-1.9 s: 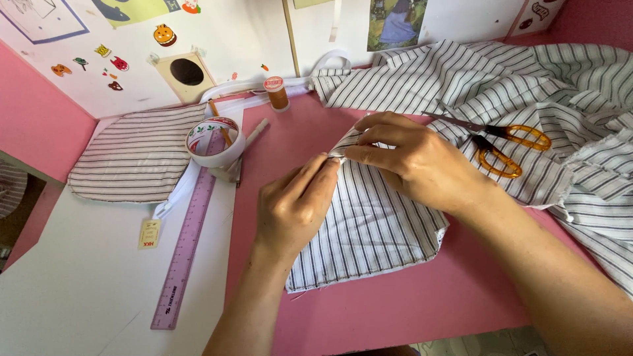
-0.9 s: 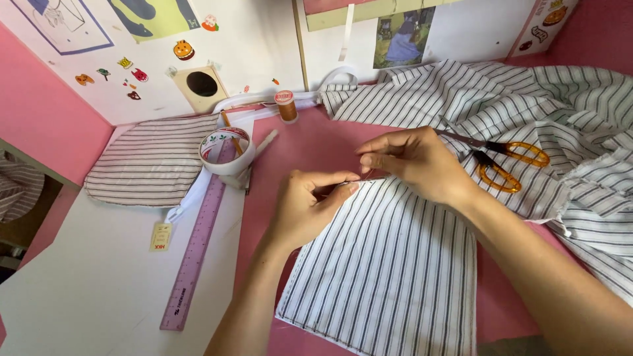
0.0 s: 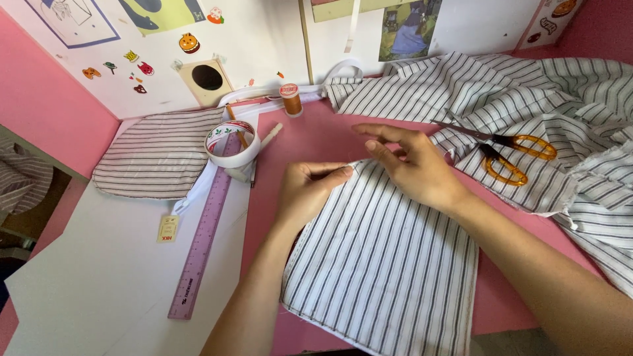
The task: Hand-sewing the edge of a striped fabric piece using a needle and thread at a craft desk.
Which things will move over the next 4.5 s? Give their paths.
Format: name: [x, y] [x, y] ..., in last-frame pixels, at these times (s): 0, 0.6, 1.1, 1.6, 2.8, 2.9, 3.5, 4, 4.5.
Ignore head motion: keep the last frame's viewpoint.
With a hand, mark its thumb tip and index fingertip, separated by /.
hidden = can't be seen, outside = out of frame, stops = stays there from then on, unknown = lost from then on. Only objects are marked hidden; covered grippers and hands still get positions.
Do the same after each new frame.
sewing needle with thread: [354, 163] [351, 164] [347, 168] [370, 138] [356, 166] stops
left hand: [352, 169]/[349, 161] [351, 167]/[348, 162] [353, 172]/[350, 169] [344, 173]/[343, 167] [346, 159]/[340, 153] stops
right hand: [363, 146]/[348, 127] [361, 162]/[355, 165] [357, 166]/[348, 163] [369, 134]/[363, 134] [362, 176]/[368, 163] [362, 177]/[368, 165] stops

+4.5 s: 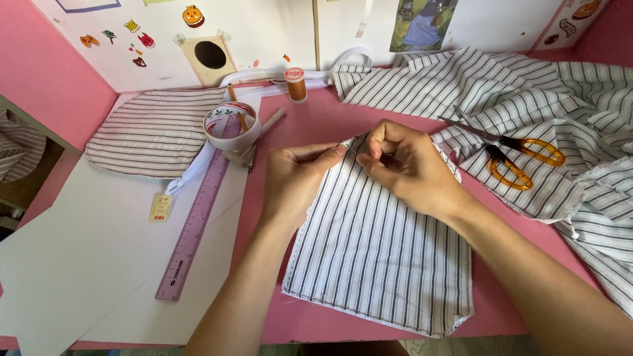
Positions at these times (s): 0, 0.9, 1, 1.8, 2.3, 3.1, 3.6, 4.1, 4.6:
striped fabric piece with stitched edge: [384, 237] [390, 238] [390, 235] [388, 248] [386, 252] [386, 249] [378, 244] stops
sewing needle with thread: [357, 153] [360, 150] [357, 146] [372, 147] [387, 132] [388, 139] [358, 147] [354, 150] [352, 149]
left hand: [352, 146]/[345, 141] [349, 163]/[355, 154] [347, 157]/[353, 147] [359, 167]/[365, 159] [360, 169]/[363, 158] [356, 167]/[359, 155] [349, 155]/[344, 150] stops
right hand: [363, 164]/[373, 160] [365, 151]/[380, 150] [365, 144]/[382, 146] [381, 133]/[370, 141] [399, 115]/[388, 127] [392, 124]/[385, 106] [373, 151]/[369, 150] [382, 157]/[370, 159] [380, 155]/[366, 157]

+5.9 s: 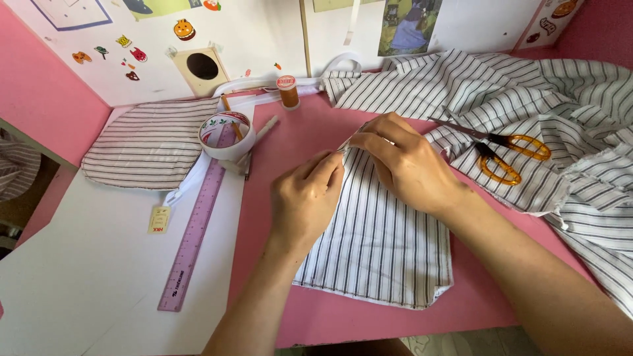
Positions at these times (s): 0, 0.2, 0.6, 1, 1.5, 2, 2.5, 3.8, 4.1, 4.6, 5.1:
striped fabric piece with stitched edge: [378, 220] [379, 215] [383, 214] [375, 209] [377, 210] [380, 217] [395, 245] [393, 266] [397, 267] [390, 263] [386, 261]
sewing needle with thread: [345, 145] [346, 144] [346, 148] [347, 153] [348, 155] [351, 154] [353, 153] [352, 179] [361, 182] [351, 174] [352, 161]
left hand: [330, 160]/[340, 156] [332, 156]/[343, 157] [328, 160]/[341, 160] [332, 162]/[343, 164] [336, 164]/[344, 163] [343, 166]/[350, 167] [353, 164]/[351, 151] [358, 187]/[352, 186] [356, 192]/[355, 186] [357, 178]/[355, 173] [343, 184]/[339, 180]
right hand: [365, 139]/[354, 146] [375, 134]/[355, 142] [384, 129]/[361, 135] [382, 136]/[363, 148] [385, 142]/[366, 150] [365, 154]/[356, 160] [376, 131]/[363, 125] [363, 186]/[355, 180] [367, 186]/[359, 179] [354, 175]/[345, 176] [359, 155]/[362, 154]

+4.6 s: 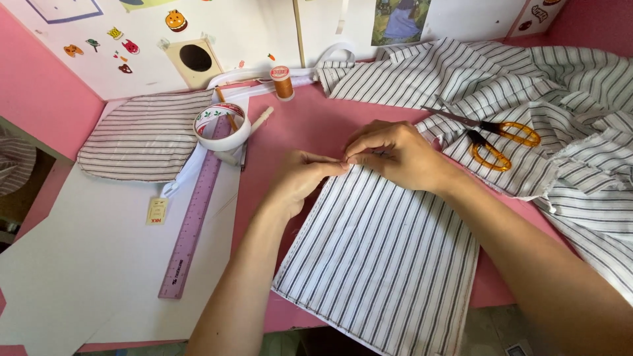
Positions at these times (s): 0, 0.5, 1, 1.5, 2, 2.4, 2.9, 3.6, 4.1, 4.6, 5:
striped fabric piece with stitched edge: [384, 247] [381, 247] [376, 242] [368, 244] [367, 243] [368, 242] [367, 243] [368, 244] [365, 243] [362, 239] [363, 237]
sewing needle with thread: [344, 161] [345, 150] [342, 152] [331, 154] [315, 165] [334, 158] [334, 159] [334, 158] [339, 157] stops
left hand: [351, 166]/[349, 162] [338, 172]/[334, 168] [332, 164]/[336, 153] [321, 155]/[316, 147] [301, 164]/[304, 159] [328, 152]/[326, 147] [325, 163]/[323, 154] [326, 160]/[337, 146] [327, 161]/[337, 137] [327, 160]/[313, 137] [327, 161]/[312, 141]
right hand: [347, 163]/[338, 163] [352, 144]/[356, 142] [354, 129]/[351, 127] [341, 152]/[341, 149] [347, 169]/[337, 164] [340, 167]/[334, 162] [345, 158]/[340, 156] [347, 162]/[340, 158] [354, 161]/[347, 156] [349, 155]/[342, 153] [351, 153]/[345, 152]

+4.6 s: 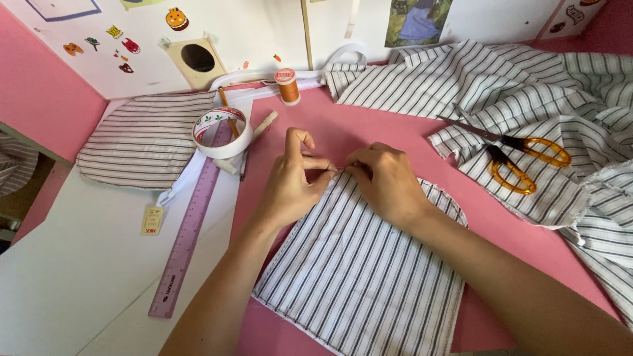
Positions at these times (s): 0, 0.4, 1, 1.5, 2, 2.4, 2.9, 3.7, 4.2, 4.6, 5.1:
left hand: [328, 174]/[314, 151] [329, 175]/[313, 154] [330, 175]/[311, 153] [329, 174]/[311, 155] [329, 173]/[316, 161] [329, 173]/[314, 162] [326, 172]/[312, 161] [327, 174]/[306, 159] stops
right hand: [353, 169]/[346, 166] [356, 167]/[349, 166] [354, 172]/[350, 168] [355, 172]/[349, 166] [355, 172]/[350, 167] [353, 171]/[348, 167] [353, 171]/[347, 167] [353, 169]/[347, 167] [358, 149]/[358, 151] [331, 160]/[326, 166] [335, 165]/[336, 167]

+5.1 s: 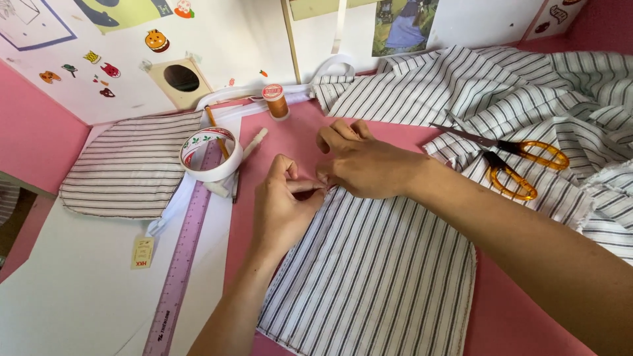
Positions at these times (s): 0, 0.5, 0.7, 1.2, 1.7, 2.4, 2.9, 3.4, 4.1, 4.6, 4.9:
sewing needle with thread: [328, 186] [328, 187] [328, 189] [330, 190] [326, 187] [329, 193] [327, 196] [326, 194] [323, 198] stops
left hand: [323, 193]/[298, 179] [326, 191]/[317, 192] [324, 195]/[323, 188] [332, 196]/[331, 188] [336, 195]/[334, 188] [321, 196]/[324, 188] [313, 205]/[319, 202] [316, 195]/[322, 201] [319, 207]/[326, 204] [315, 210]/[320, 207] [317, 213]/[320, 208]
right hand: [330, 181]/[332, 182] [331, 186]/[345, 190] [333, 189]/[347, 193] [336, 191]/[352, 194] [330, 190]/[335, 180] [342, 197]/[334, 192] [343, 197]/[335, 194] [346, 195]/[336, 195] [342, 203]/[326, 189] [344, 205]/[332, 194] [343, 206]/[333, 193]

